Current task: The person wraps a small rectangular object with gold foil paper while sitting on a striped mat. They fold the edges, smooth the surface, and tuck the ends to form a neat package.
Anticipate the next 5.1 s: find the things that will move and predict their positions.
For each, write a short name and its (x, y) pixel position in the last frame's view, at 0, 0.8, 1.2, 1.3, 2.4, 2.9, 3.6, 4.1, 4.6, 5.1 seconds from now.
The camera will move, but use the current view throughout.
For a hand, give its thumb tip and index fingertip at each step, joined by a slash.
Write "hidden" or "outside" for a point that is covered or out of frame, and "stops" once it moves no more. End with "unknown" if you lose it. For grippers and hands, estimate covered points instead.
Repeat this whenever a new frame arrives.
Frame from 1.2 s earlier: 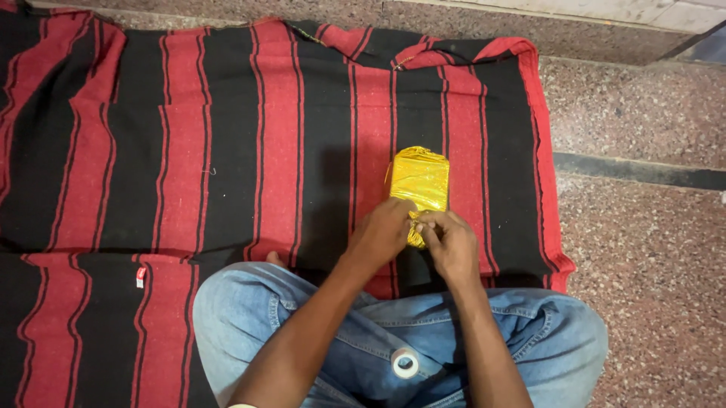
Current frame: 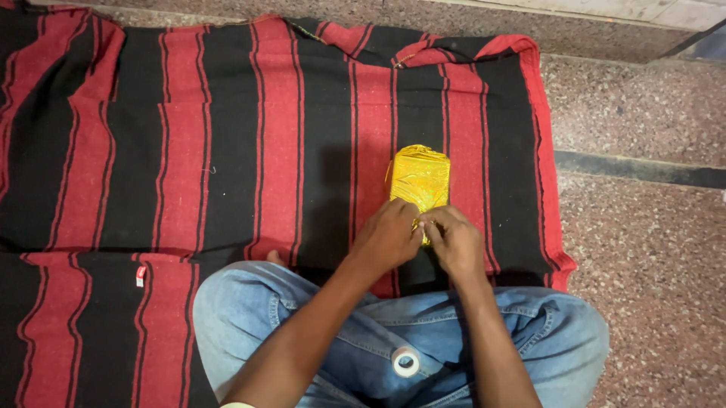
left hand: (420, 226)/(413, 220) (419, 224)/(421, 216) (419, 224)/(418, 222) (419, 224)/(419, 221) (412, 223)/(417, 222) (416, 226)/(418, 223) (418, 227)/(418, 224) (420, 232)/(425, 221) (417, 232)/(424, 223) (414, 229)/(425, 211)
right hand: (425, 223)/(424, 216) (434, 224)/(438, 201) (430, 224)/(432, 216) (430, 224)/(432, 216) (430, 221)/(431, 214) (433, 227)/(432, 217) (416, 256)/(424, 222) (412, 256)/(420, 227) (413, 256)/(420, 228) (423, 251)/(421, 222)

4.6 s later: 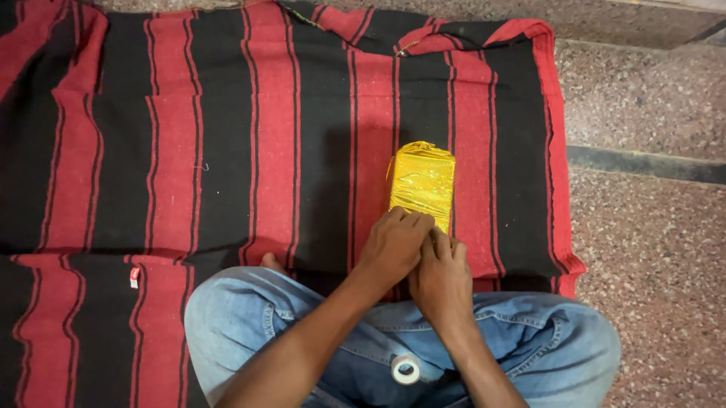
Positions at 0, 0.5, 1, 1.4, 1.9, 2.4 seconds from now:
left hand: (422, 237)/(429, 228) (419, 234)/(431, 215) (412, 265)/(418, 215) (401, 255)/(420, 222) (405, 234)/(412, 195) (411, 241)/(420, 209)
right hand: (417, 261)/(425, 232) (428, 256)/(427, 226) (417, 267)/(428, 226) (426, 266)/(437, 225) (406, 270)/(405, 236) (405, 270)/(416, 230)

